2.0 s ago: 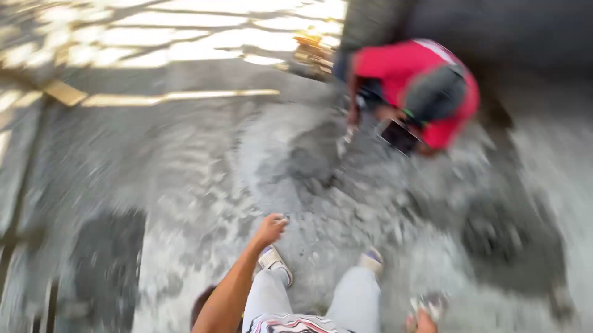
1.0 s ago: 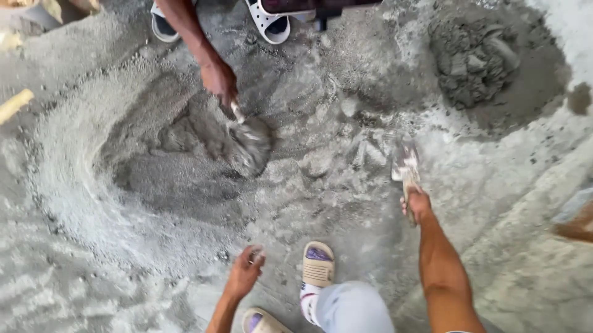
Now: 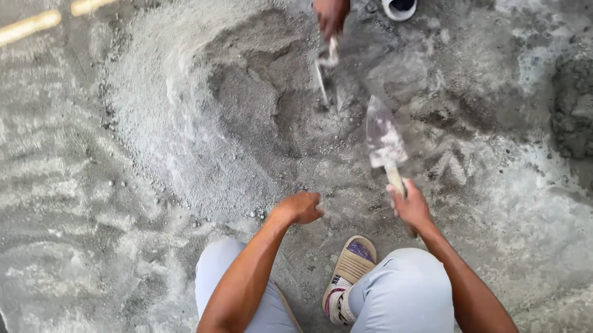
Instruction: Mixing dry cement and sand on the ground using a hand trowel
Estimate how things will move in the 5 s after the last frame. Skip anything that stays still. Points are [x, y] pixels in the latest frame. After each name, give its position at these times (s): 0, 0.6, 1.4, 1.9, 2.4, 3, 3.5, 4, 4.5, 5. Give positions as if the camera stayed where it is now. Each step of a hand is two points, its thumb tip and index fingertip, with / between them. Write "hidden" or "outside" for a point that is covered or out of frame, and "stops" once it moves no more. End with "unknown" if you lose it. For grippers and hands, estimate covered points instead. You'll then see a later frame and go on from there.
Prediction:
steel hand trowel with pale wooden handle: [389, 157] [324, 194] [313, 218] [292, 204] [302, 211] [304, 177] [326, 183] [290, 195] [314, 175] [291, 201]
left hand: [323, 214]/[317, 207] [282, 191]/[278, 184] [209, 215]/[205, 222] [176, 244]/[176, 248] [184, 233]/[184, 237] [178, 216]/[179, 220] [181, 221]/[181, 223] [174, 219]/[173, 220] [175, 225]/[175, 228] [174, 220]/[172, 219]
right hand: [387, 190]/[395, 184] [343, 211]/[346, 207] [343, 236]/[344, 236] [308, 214]/[310, 214] [333, 231]/[328, 228] [319, 187]/[320, 184] [341, 204]/[335, 203] [303, 208]/[300, 208] [330, 196]/[322, 191] [311, 217]/[308, 212]

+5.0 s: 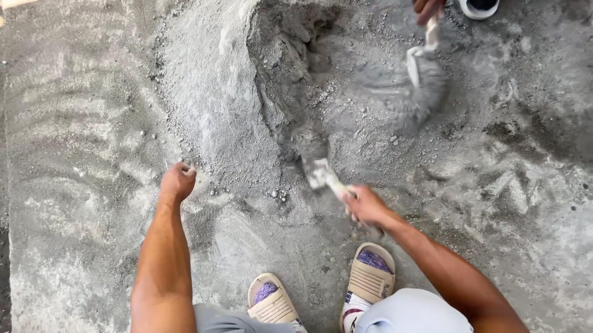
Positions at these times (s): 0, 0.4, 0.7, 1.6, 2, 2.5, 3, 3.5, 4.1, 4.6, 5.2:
steel hand trowel with pale wooden handle: [326, 176] [330, 152] [376, 153] [384, 163] [406, 167] [360, 145] [395, 132] [307, 166] [315, 146] [362, 131] [304, 131]
left hand: [197, 173]/[195, 174] [187, 174]/[185, 175] [193, 176]/[191, 177] [188, 176]/[187, 176] [198, 172]/[196, 171] [187, 180]/[184, 180] [193, 115]/[197, 132] [313, 182]/[310, 186] [326, 162]/[316, 160] [370, 155]/[358, 148] [314, 150]/[303, 141]
right hand: [347, 196]/[343, 193] [341, 173]/[341, 167] [386, 182]/[382, 176] [399, 185]/[393, 178] [419, 189]/[409, 183] [371, 162]/[371, 156] [413, 153]/[399, 159] [308, 234]/[311, 206] [320, 299]/[310, 290] [340, 310]/[322, 297] [342, 314]/[321, 299]

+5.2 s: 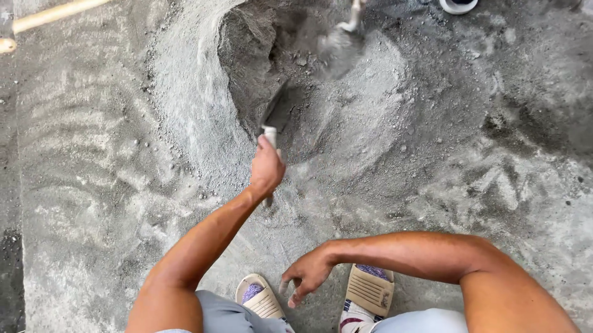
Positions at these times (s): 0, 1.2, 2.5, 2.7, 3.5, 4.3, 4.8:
steel hand trowel with pale wooden handle: [270, 132] [320, 124] [353, 122] [331, 117] [293, 143] [254, 128] [262, 145]
left hand: [280, 150]/[270, 142] [323, 153]/[314, 141] [355, 148]/[346, 136] [330, 141]/[323, 134] [300, 151]/[294, 157] [264, 150]/[255, 146] [275, 162]/[270, 159]
right hand: [291, 307]/[281, 294] [298, 300]/[289, 278] [298, 299]/[290, 276] [300, 299]/[291, 275] [294, 298]/[283, 271] [303, 294]/[291, 268] [303, 294]/[288, 270]

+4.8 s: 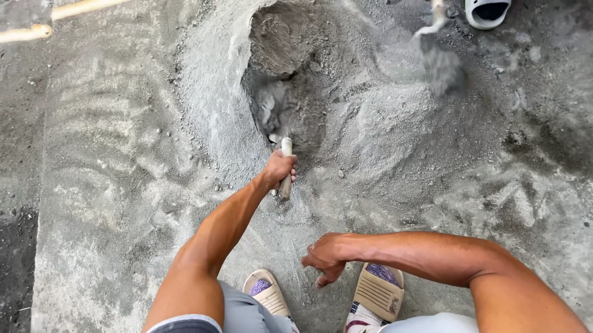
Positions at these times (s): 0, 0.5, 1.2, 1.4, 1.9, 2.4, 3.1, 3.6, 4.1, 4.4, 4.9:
steel hand trowel with pale wooden handle: [284, 142] [319, 138] [273, 140] [242, 171] [263, 180] [283, 229] [300, 171] [372, 134] [328, 180] [343, 157] [391, 127]
left hand: [295, 159]/[291, 156] [323, 168]/[320, 156] [280, 166]/[269, 160] [252, 190]/[246, 193] [274, 190]/[278, 190] [227, 91]/[217, 91] [220, 113]/[200, 111] [224, 115]/[202, 109] [220, 112]/[198, 106] [221, 114]/[198, 108] [217, 116]/[191, 108]
right hand: [320, 288]/[304, 264] [315, 282]/[305, 259] [323, 266]/[308, 248] [304, 270]/[287, 253] [278, 205]/[275, 190] [302, 232]/[302, 226] [308, 190]/[313, 190] [370, 150]/[362, 154] [337, 196]/[339, 194] [343, 172]/[349, 167] [395, 142]/[388, 140]

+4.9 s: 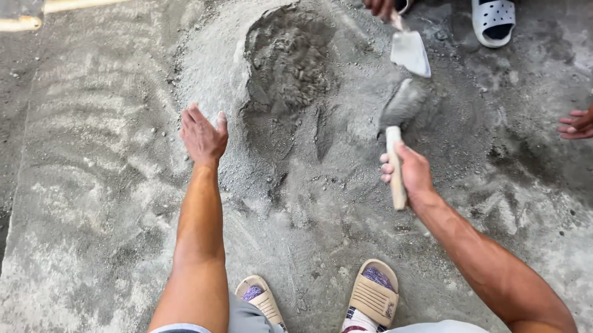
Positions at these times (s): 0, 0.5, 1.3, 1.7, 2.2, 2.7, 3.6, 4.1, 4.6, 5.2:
steel hand trowel with pale wooden handle: [394, 132] [324, 201] [357, 136] [371, 118] [285, 193] [301, 170] [299, 178] [307, 144] [399, 116] [304, 176]
left hand: [222, 115]/[197, 105] [224, 116]/[202, 107] [212, 116]/[190, 109] [220, 117]/[200, 108] [207, 111]/[190, 104] [245, 176]/[239, 177] [252, 173]/[240, 171] [247, 180]/[235, 176] [277, 175]/[266, 168] [254, 174]/[244, 171]
right hand: [397, 146]/[389, 145] [337, 209]/[334, 203] [360, 152]/[364, 146] [375, 136]/[370, 127] [300, 213]/[300, 209] [313, 186]/[311, 171] [323, 187]/[319, 175] [312, 157]/[314, 145] [400, 135]/[401, 124] [313, 190]/[314, 178]

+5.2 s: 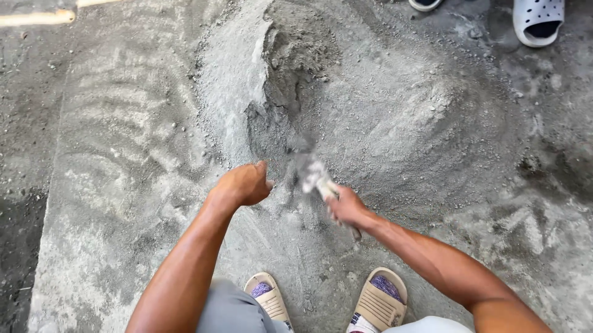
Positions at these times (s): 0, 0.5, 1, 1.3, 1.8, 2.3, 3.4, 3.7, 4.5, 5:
steel hand trowel with pale wooden handle: [321, 182] [345, 133] [425, 121] [322, 174] [333, 127] [411, 124] [306, 155] [349, 143] [319, 163] [339, 137]
left hand: [271, 182]/[261, 177] [267, 183]/[257, 176] [289, 179]/[280, 170] [278, 181]/[268, 174] [267, 186]/[253, 182] [299, 175]/[284, 172] [265, 181]/[256, 178] [279, 178]/[270, 173] [267, 187]/[255, 182] [268, 187]/[255, 182]
right hand: [328, 198]/[330, 185] [343, 152]/[351, 138] [423, 146]/[428, 129] [334, 186]/[335, 173] [331, 140]/[338, 131] [409, 144]/[416, 133] [310, 176]/[310, 160] [353, 168]/[361, 152] [318, 179]/[324, 166] [339, 156]/[345, 140]

